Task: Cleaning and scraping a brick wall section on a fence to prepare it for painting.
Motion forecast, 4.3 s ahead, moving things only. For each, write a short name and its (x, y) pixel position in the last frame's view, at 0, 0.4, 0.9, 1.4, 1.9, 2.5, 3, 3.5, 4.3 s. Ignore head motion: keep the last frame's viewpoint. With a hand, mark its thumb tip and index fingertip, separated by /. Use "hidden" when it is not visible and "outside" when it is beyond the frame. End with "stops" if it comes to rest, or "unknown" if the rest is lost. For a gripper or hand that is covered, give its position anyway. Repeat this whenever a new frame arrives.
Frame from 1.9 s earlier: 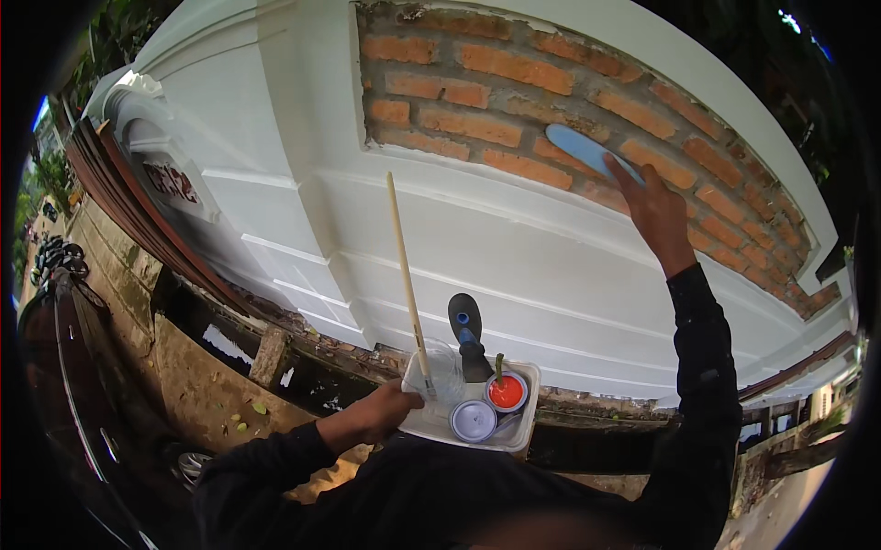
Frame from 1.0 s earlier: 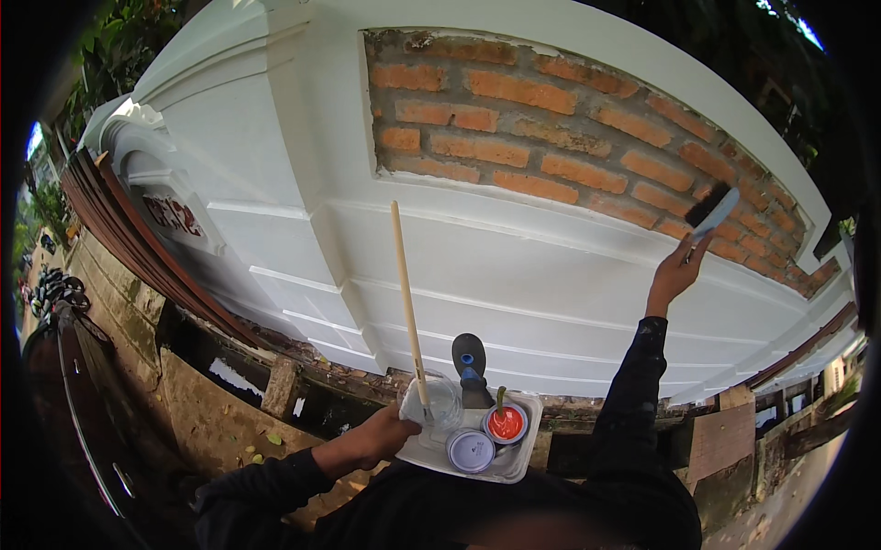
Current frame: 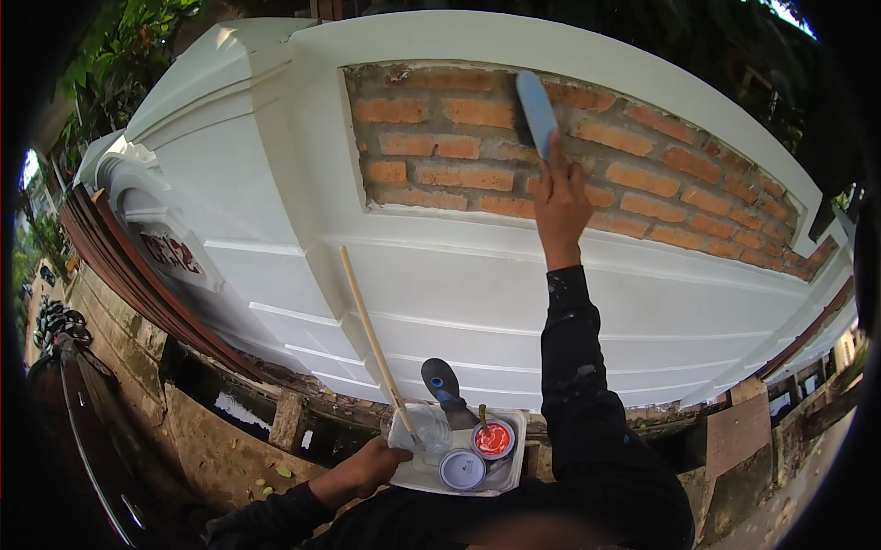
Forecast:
light blue scrub brush: (535, 113) (417, 140) (510, 135) (461, 185) (424, 210) (403, 208) (524, 209) (592, 228) (608, 242)
white plastic tray of painting supplies: (456, 451) (454, 454) (447, 451) (452, 446) (460, 456) (472, 462) (484, 459) (501, 457) (509, 457)
left hand: (408, 451)/(411, 455) (409, 460)/(416, 452) (403, 446)/(407, 447) (406, 447)/(409, 449) (411, 458)/(419, 453) (425, 472)/(433, 463) (443, 471)/(446, 455) (459, 460)/(465, 449) (472, 464)/(472, 453)
right hand: (546, 166)/(557, 135) (455, 184)/(440, 149) (507, 192)/(524, 161) (517, 203)/(512, 172) (469, 230)/(448, 206) (444, 229)/(428, 202) (571, 219)/(552, 194) (625, 245)/(617, 222) (639, 267)/(637, 244)

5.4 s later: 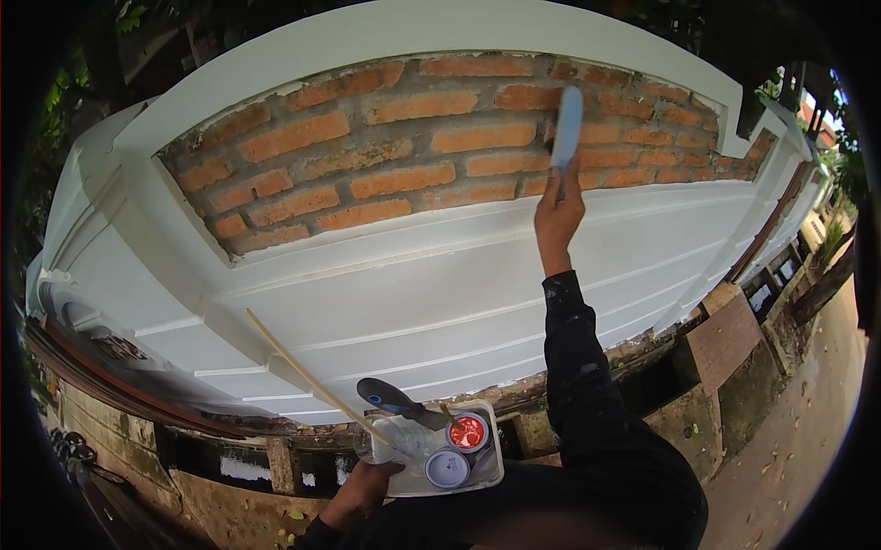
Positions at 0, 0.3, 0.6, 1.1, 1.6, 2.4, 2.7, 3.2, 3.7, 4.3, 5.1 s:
light blue scrub brush: (567, 126) (632, 123) (409, 130) (656, 123) (673, 143) (585, 126) (666, 126) (658, 122) (657, 129) (706, 153) (696, 124)
white plastic tray of painting supplies: (438, 450) (445, 448) (451, 453) (470, 444) (470, 432) (520, 426) (557, 396) (612, 334) (630, 342) (625, 388) (615, 394)
left hand: (404, 478)/(408, 459) (405, 477)/(411, 463) (416, 476)/(418, 465) (434, 470)/(436, 459) (431, 449)/(438, 439) (488, 450)/(494, 445) (531, 417)/(533, 416) (591, 345)/(584, 344) (612, 349)/(606, 351) (606, 398)/(596, 396) (595, 409)/(585, 402)
right hand: (555, 173)/(575, 155) (609, 156)/(625, 145) (462, 161)/(466, 126) (638, 150)/(646, 139) (654, 160)/(662, 153) (605, 161)/(616, 135) (657, 160)/(669, 146) (654, 157)/(664, 142) (679, 159)/(689, 146) (681, 173)/(692, 158) (683, 150)/(692, 142)

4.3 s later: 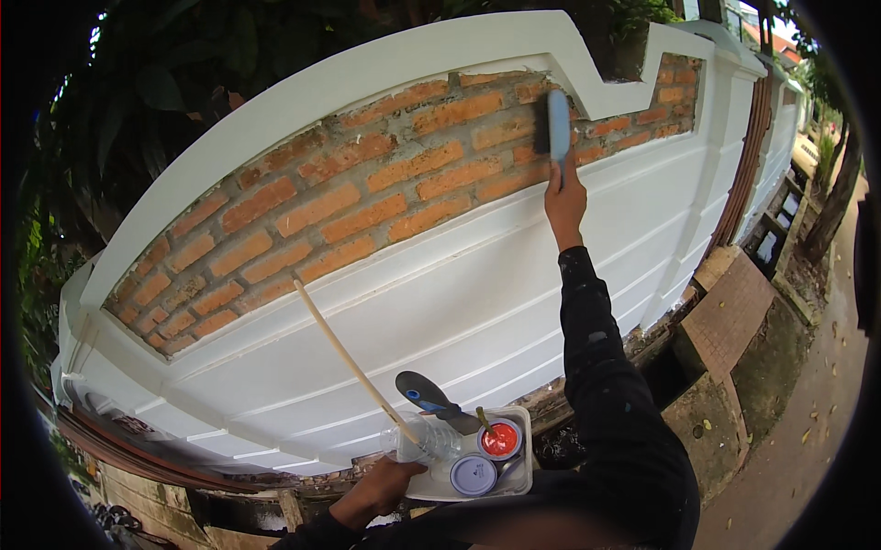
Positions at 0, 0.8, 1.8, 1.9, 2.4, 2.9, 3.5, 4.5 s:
light blue scrub brush: (556, 126) (509, 100) (525, 102) (588, 126) (566, 144) (578, 148) (510, 181) (622, 124)
white plastic tray of painting supplies: (465, 454) (460, 458) (431, 453) (434, 451) (431, 447) (436, 454) (408, 457) (450, 455)
left hand: (424, 466)/(428, 460) (420, 475)/(424, 463) (392, 465)/(399, 461) (393, 463)/(402, 460) (394, 466)/(401, 459) (397, 480)/(402, 468) (372, 487)/(381, 470) (405, 486)/(414, 473)
right hand: (526, 169)/(536, 143) (497, 144)/(517, 124) (539, 143)/(557, 125) (582, 161)/(601, 147) (572, 174)/(586, 154) (563, 167)/(556, 170) (507, 188)/(498, 199) (607, 123)/(601, 132)

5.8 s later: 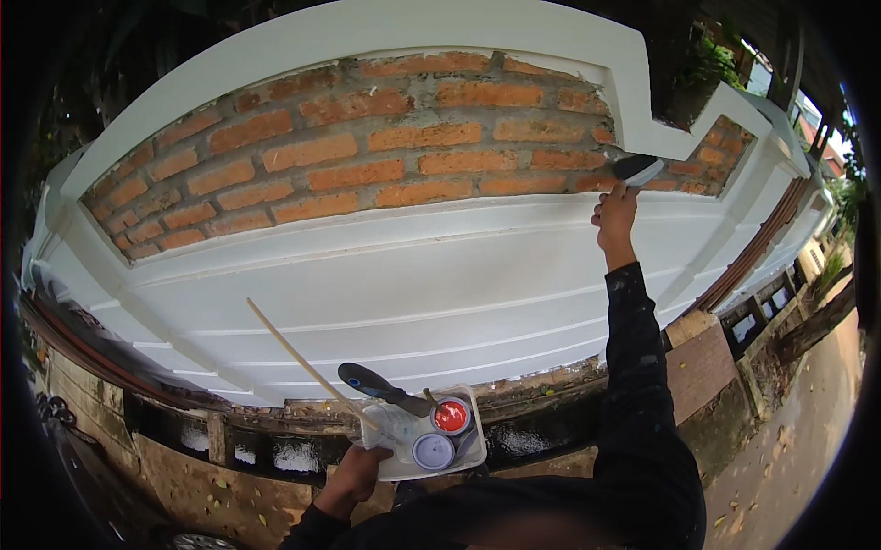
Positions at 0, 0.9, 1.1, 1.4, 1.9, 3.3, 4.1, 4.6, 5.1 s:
light blue scrub brush: (636, 169) (506, 84) (364, 86) (440, 70) (286, 103) (248, 106) (96, 208) (222, 149) (117, 221)
white plastic tray of painting supplies: (424, 434) (343, 450) (353, 447) (370, 446) (390, 446) (294, 438) (269, 436) (260, 444) (252, 439)
left hand: (391, 449)/(396, 442) (312, 470)/(319, 461) (321, 468)/(329, 460) (338, 468)/(344, 456) (360, 465)/(367, 458) (270, 454)/(278, 447) (250, 455)/(258, 448) (244, 463)/(252, 456) (235, 458)/(241, 448)
right hand: (623, 181)/(612, 190) (544, 107)/(520, 73) (433, 97)/(389, 70) (501, 88)/(471, 55) (366, 102)/(321, 83) (301, 106)/(254, 88) (119, 186)/(94, 194) (256, 166)/(221, 141) (141, 216)/(123, 206)

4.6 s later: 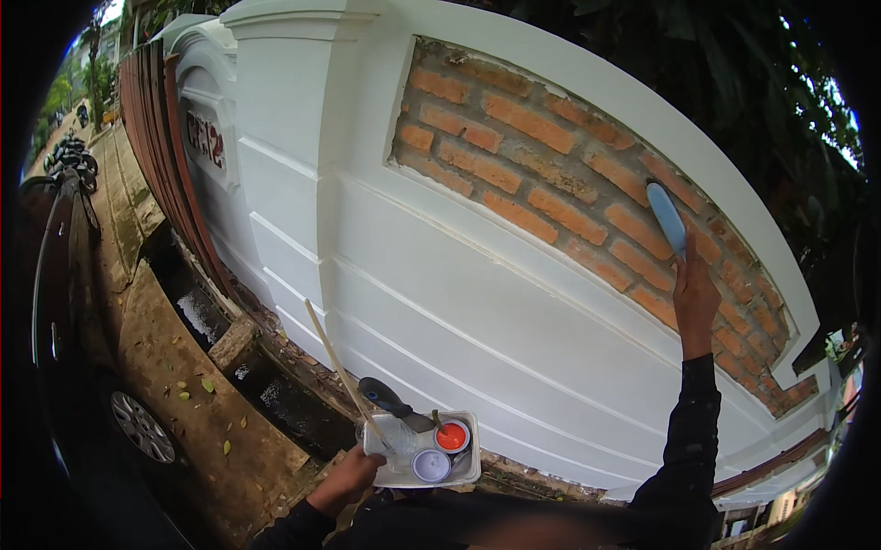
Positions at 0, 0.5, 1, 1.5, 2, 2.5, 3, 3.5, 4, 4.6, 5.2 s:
light blue scrub brush: (666, 217) (444, 110) (706, 291) (417, 147) (645, 295) (456, 179) (683, 324) (658, 302) (739, 376) (768, 340) (741, 360)
white plastic tray of painting supplies: (423, 450) (415, 441) (419, 448) (418, 443) (433, 453) (430, 454) (443, 452) (466, 463) (524, 478) (574, 496) (593, 499)
left hand: (386, 461)/(393, 454) (379, 451)/(384, 440) (382, 454)/(389, 444) (381, 453)/(387, 445) (396, 458)/(403, 448) (394, 460)/(401, 451) (406, 451)/(414, 449) (430, 474)/(438, 463) (494, 488)/(498, 482) (546, 503)/(557, 494) (575, 505)/(576, 496)
right hand: (680, 260)/(693, 229) (484, 140)/(473, 108) (721, 323)/(726, 294) (460, 175)/(447, 143) (659, 326)/(672, 320) (482, 209)/(500, 217) (691, 347)/(697, 350) (676, 322)/(685, 319) (737, 397)/(732, 409) (761, 366)/(750, 377) (747, 382)/(747, 386)

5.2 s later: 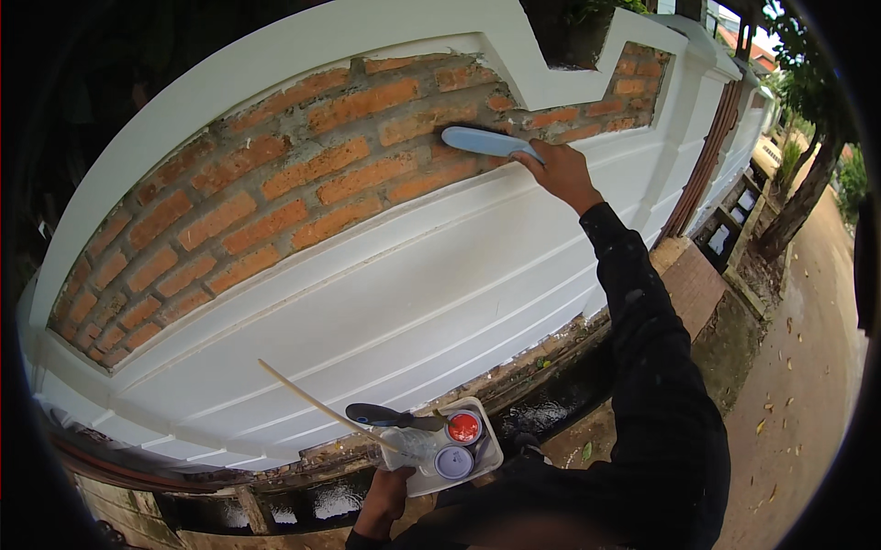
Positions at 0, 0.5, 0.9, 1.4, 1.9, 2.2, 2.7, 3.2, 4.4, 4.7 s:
light blue scrub brush: (483, 142) (544, 143) (623, 122) (579, 131) (527, 147) (640, 123) (505, 151) (570, 133) (563, 146) (557, 132)
white plastic tray of painting supplies: (440, 447) (513, 417) (530, 418) (539, 406) (578, 387) (578, 385) (572, 389) stops
left hand: (412, 473)/(414, 458) (489, 443)/(489, 433) (506, 445)/(505, 435) (520, 437)/(517, 428) (561, 412)/(558, 408) (568, 417)/(561, 412) (565, 423)/(561, 419) stops
right hand: (518, 154)/(535, 152) (577, 151)/(592, 149) (639, 134)/(649, 139) (603, 140)/(611, 138) (563, 146)/(567, 137) (660, 130)/(669, 131) (538, 150)/(543, 143) (596, 134)/(599, 126) (590, 152)/(590, 144) (585, 138)/(590, 131)

